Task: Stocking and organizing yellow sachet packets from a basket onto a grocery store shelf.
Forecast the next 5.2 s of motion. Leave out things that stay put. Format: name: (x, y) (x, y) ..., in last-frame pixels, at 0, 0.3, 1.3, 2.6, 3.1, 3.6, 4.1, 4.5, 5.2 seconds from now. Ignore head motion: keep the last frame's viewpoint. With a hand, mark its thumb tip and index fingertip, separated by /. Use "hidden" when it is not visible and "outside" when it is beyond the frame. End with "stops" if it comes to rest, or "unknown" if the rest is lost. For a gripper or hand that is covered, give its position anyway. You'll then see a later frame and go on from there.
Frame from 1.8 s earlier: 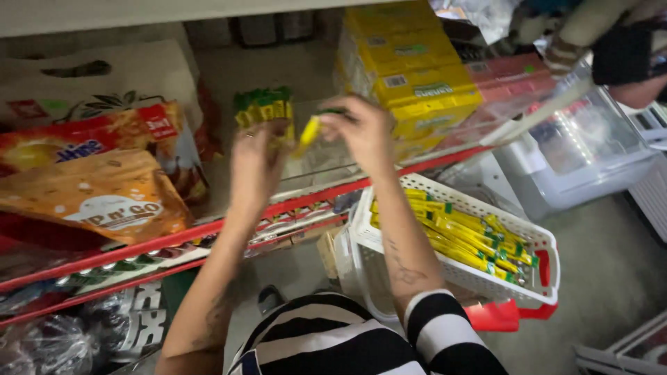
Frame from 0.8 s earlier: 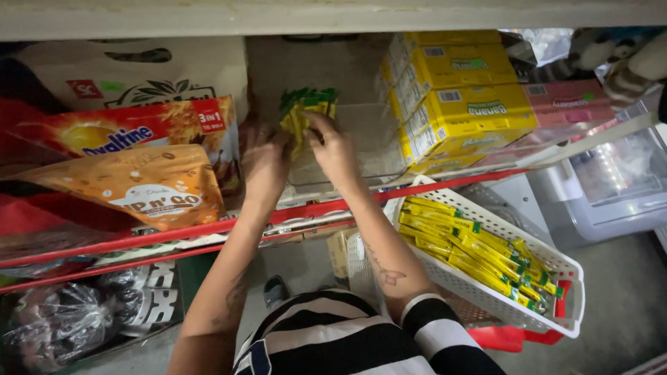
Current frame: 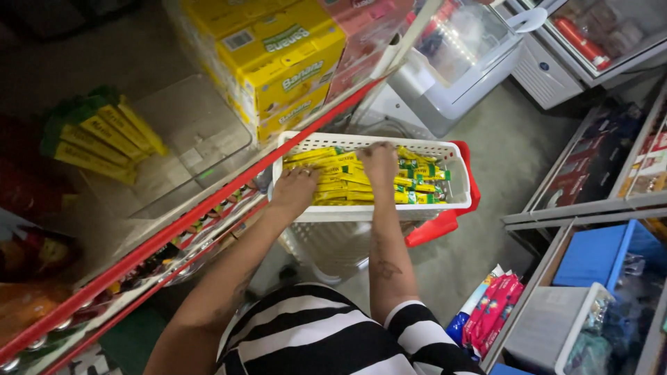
yellow sachet with green tip: hidden (334, 157) (98, 161) (110, 155) hidden hidden hidden hidden hidden
yellow sachet with green tip: hidden hidden hidden hidden hidden (318, 154) (317, 150) (144, 140) (124, 144)
left hand: (308, 187)/(317, 172) (316, 179)/(315, 155) (73, 178)/(64, 169) (95, 179)/(79, 169) (270, 171)/(271, 158) (308, 180)/(309, 161) (316, 162)/(311, 150) (147, 157)/(129, 139) (150, 180)/(158, 177)
right hand: (358, 152)/(368, 151) (349, 152)/(355, 145) (122, 137)/(122, 134) (125, 148)/(125, 142) (300, 142)/(299, 138) (334, 156)/(344, 154) (330, 141)/(337, 130) (161, 123)/(156, 110) (116, 133)/(103, 121)

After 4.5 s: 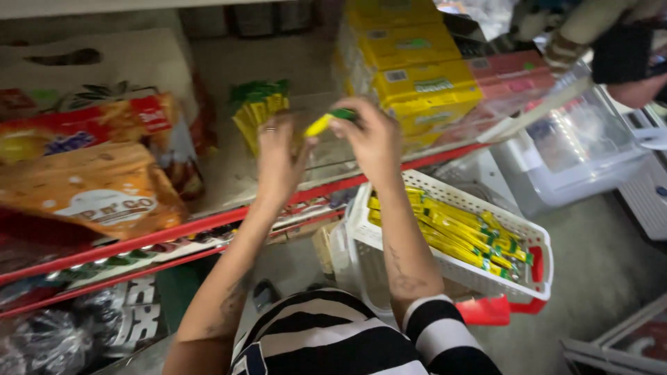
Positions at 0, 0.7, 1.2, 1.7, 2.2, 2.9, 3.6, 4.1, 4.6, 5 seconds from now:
yellow sachet with green tip: (319, 126) (279, 123) (281, 126) hidden hidden hidden hidden hidden hidden hidden
yellow sachet with green tip: hidden hidden hidden hidden hidden (415, 188) (442, 188) (303, 118) (286, 122) (285, 118)
left hand: (313, 139)/(308, 122) (281, 157)/(286, 157) (278, 155)/(281, 155) (275, 155)/(284, 124) (273, 151)/(282, 123) (404, 204)/(409, 196) (415, 195)/(426, 182) (303, 138)/(293, 122) (278, 155)/(286, 151) (279, 152)/(284, 152)
right hand: (338, 118)/(340, 108) (281, 113)/(277, 102) (290, 129)/(278, 116) (297, 129)/(289, 109) (301, 127)/(297, 113) (436, 205)/(434, 197) (459, 186)/(463, 176) (319, 112)/(320, 98) (287, 109)/(286, 97) (297, 110)/(295, 96)

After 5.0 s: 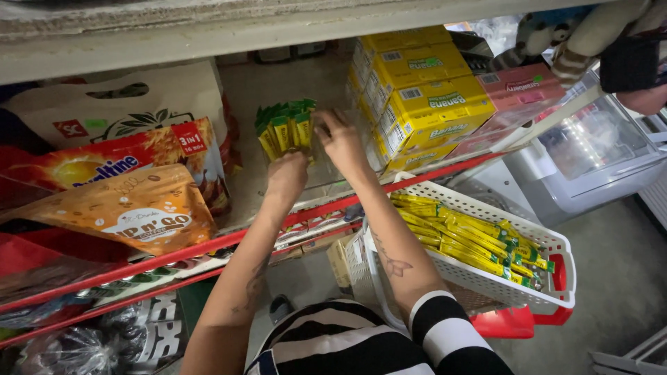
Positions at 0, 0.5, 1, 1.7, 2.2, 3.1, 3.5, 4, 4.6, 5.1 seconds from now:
yellow sachet with green tip: hidden hidden hidden (353, 152) (290, 141) (303, 139) hidden hidden hidden hidden
yellow sachet with green tip: hidden hidden hidden hidden hidden hidden hidden (423, 205) (456, 197) (323, 147)
left hand: (298, 168)/(303, 167) (351, 166)/(343, 168) (410, 211)/(417, 200) (335, 169)/(330, 154) (289, 162)/(293, 160) (292, 164)/(294, 159) (386, 185)/(386, 179) (406, 201)/(408, 193) (444, 209)/(442, 189) (320, 161)/(315, 151)
right hand: (317, 128)/(316, 116) (430, 188)/(430, 184) (422, 219)/(422, 211) (374, 143)/(376, 135) (285, 125)/(290, 119) (328, 130)/(327, 121) (432, 186)/(432, 181) (444, 216)/(443, 207) (470, 193)/(477, 181) (338, 138)/(335, 131)

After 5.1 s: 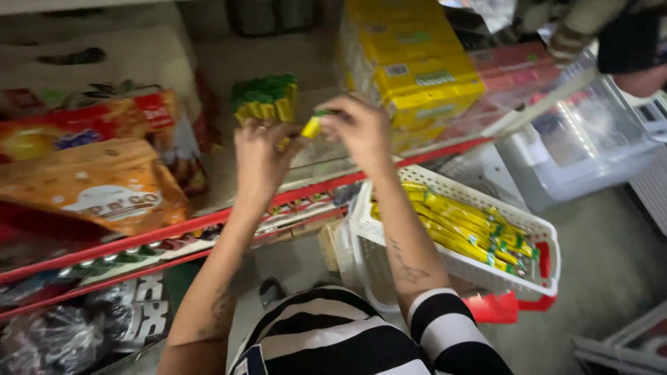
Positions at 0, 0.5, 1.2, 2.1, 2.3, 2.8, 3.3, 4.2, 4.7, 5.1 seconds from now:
yellow sachet with green tip: (311, 128) (257, 132) (256, 135) hidden hidden hidden hidden hidden hidden hidden
yellow sachet with green tip: hidden hidden hidden hidden hidden (459, 174) (337, 131) (272, 127) (268, 133) hidden
left hand: (308, 143)/(302, 132) (252, 139)/(246, 131) (254, 141)/(251, 135) (404, 195)/(409, 189) (403, 199)/(407, 189) (434, 187)/(426, 186) (309, 153)/(305, 138) (266, 148)/(262, 141) (260, 144)/(259, 135) (312, 147)/(305, 144)
right hand: (326, 118)/(323, 111) (254, 114)/(253, 112) (262, 121)/(255, 102) (424, 198)/(418, 190) (425, 200)/(421, 192) (478, 173)/(485, 162) (361, 121)/(362, 115) (276, 123)/(277, 98) (279, 131)/(273, 120) (326, 145)/(322, 133)

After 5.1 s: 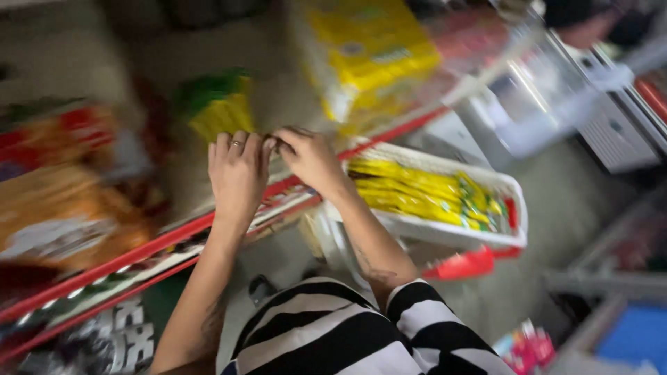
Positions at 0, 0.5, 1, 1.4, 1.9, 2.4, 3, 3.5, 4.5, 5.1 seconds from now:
yellow sachet with green tip: hidden hidden (385, 183) (377, 160) (248, 113) (229, 124) (231, 123) hidden hidden hidden
yellow sachet with green tip: hidden hidden hidden hidden hidden hidden hidden hidden (422, 172) (240, 115)
left hand: (271, 148)/(263, 145) (365, 201)/(373, 184) (361, 188)/(361, 171) (359, 173)/(363, 183) (248, 134)/(235, 122) (243, 147)/(243, 149) (237, 150)/(238, 150) (350, 167)/(355, 159) (405, 180)/(403, 174) (242, 128)/(227, 120)
right hand: (286, 143)/(279, 132) (409, 207)/(409, 201) (405, 195)/(406, 186) (402, 153)/(395, 154) (255, 98)/(250, 88) (228, 112)/(225, 101) (241, 129)/(235, 109) (385, 162)/(386, 157) (439, 160)/(438, 160) (244, 108)/(240, 90)

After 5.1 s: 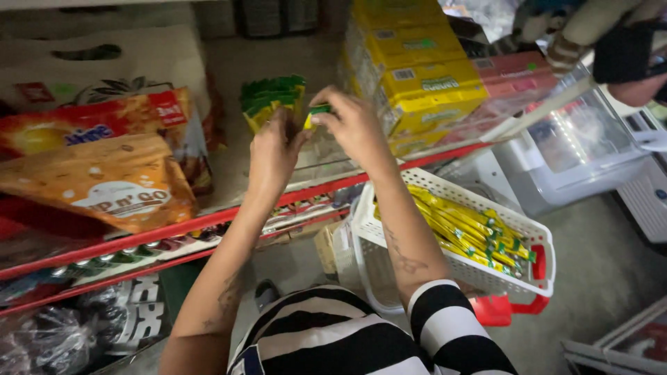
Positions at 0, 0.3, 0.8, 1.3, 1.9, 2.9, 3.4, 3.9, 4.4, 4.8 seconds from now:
yellow sachet with green tip: hidden hidden hidden hidden hidden (416, 186) (276, 137) (267, 141) (266, 146) hidden
left hand: (308, 133)/(296, 124) (301, 149)/(305, 146) (301, 153)/(306, 150) (294, 155)/(297, 155) (401, 188)/(407, 183) (399, 193)/(399, 181) (273, 142)/(266, 137) (263, 152)/(264, 145) (260, 152)/(264, 146) (318, 145)/(317, 141)
right hand: (316, 116)/(316, 100) (307, 117)/(302, 107) (313, 124)/(310, 104) (304, 140)/(299, 126) (446, 197)/(449, 194) (431, 181)/(434, 175) (282, 119)/(283, 110) (269, 128)/(266, 108) (282, 160)/(268, 153) (332, 160)/(329, 148)

